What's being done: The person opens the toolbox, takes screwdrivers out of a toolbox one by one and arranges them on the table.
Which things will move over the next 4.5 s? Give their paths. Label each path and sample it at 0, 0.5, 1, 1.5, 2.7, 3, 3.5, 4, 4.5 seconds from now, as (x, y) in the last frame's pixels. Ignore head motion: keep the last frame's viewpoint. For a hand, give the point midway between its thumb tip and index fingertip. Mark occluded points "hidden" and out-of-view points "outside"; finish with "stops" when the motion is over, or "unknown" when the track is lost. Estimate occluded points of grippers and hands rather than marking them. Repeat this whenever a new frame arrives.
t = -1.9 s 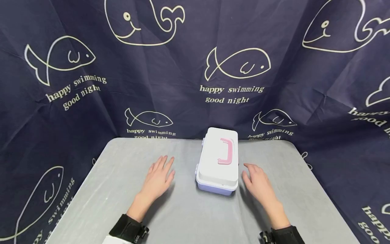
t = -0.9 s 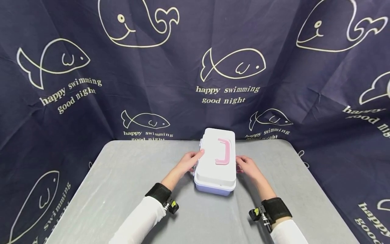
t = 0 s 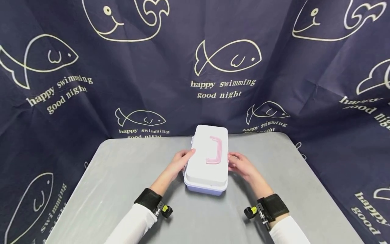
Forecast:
white and lavender toolbox with pink handle: (207, 160) (198, 167) stops
left hand: (191, 154) (180, 163) (177, 160) (201, 171) (202, 173) (203, 173) (213, 171) (218, 184) (218, 185)
right hand: (225, 157) (215, 162) (214, 164) (215, 164) (216, 164) (220, 165) (223, 170) (216, 175) (216, 169)

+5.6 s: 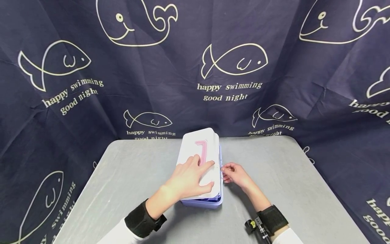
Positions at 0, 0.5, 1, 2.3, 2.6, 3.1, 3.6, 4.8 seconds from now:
white and lavender toolbox with pink handle: (200, 169) (199, 169) (198, 167) (191, 166) (189, 166) (186, 166) (183, 168) (182, 171)
left hand: (211, 175) (206, 170) (200, 165) (159, 154) (152, 155) (144, 156) (141, 158) (141, 176)

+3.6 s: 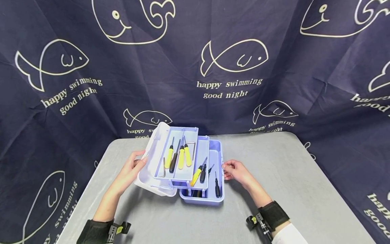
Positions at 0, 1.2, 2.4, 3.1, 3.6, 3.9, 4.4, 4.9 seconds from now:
left hand: (142, 157) (142, 174) (139, 178) (137, 167) (138, 168) stops
right hand: (221, 168) (221, 168) (221, 169) (221, 169) (221, 169) (223, 164) (184, 146) (150, 155)

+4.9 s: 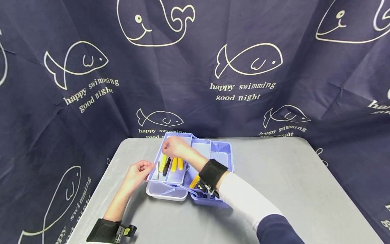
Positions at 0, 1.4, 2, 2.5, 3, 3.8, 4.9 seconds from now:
yellow-handled screwdriver: (163, 161) (164, 160) (172, 158) (191, 157) (216, 157) (252, 163) (268, 175)
right hand: (162, 154) (159, 160) (167, 157) (186, 158) (211, 157) (248, 164) (268, 176)

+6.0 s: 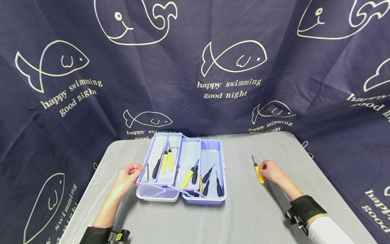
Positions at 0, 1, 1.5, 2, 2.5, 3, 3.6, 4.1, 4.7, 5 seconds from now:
black-handled screwdriver: (158, 163) (158, 163) (158, 163) (158, 163) (158, 163) (158, 163) (154, 166) (153, 162) (157, 156) (166, 151)
right hand: (261, 173) (249, 164) (220, 153) (180, 152) (151, 162) (148, 164) (148, 172) (147, 167) (152, 161) (162, 158)

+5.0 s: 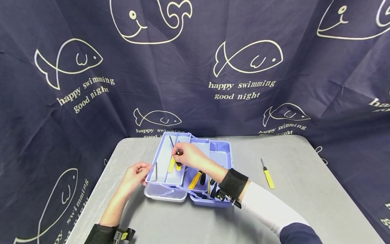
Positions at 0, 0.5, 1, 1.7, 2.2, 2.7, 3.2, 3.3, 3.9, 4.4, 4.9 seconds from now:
black-handled screwdriver: (176, 152) (205, 155) (242, 154) (273, 169) (271, 172) stops
right hand: (172, 158) (201, 157) (238, 157) (274, 173) (273, 177) (275, 179) (275, 179) (275, 179) (275, 178) (256, 167) (222, 158)

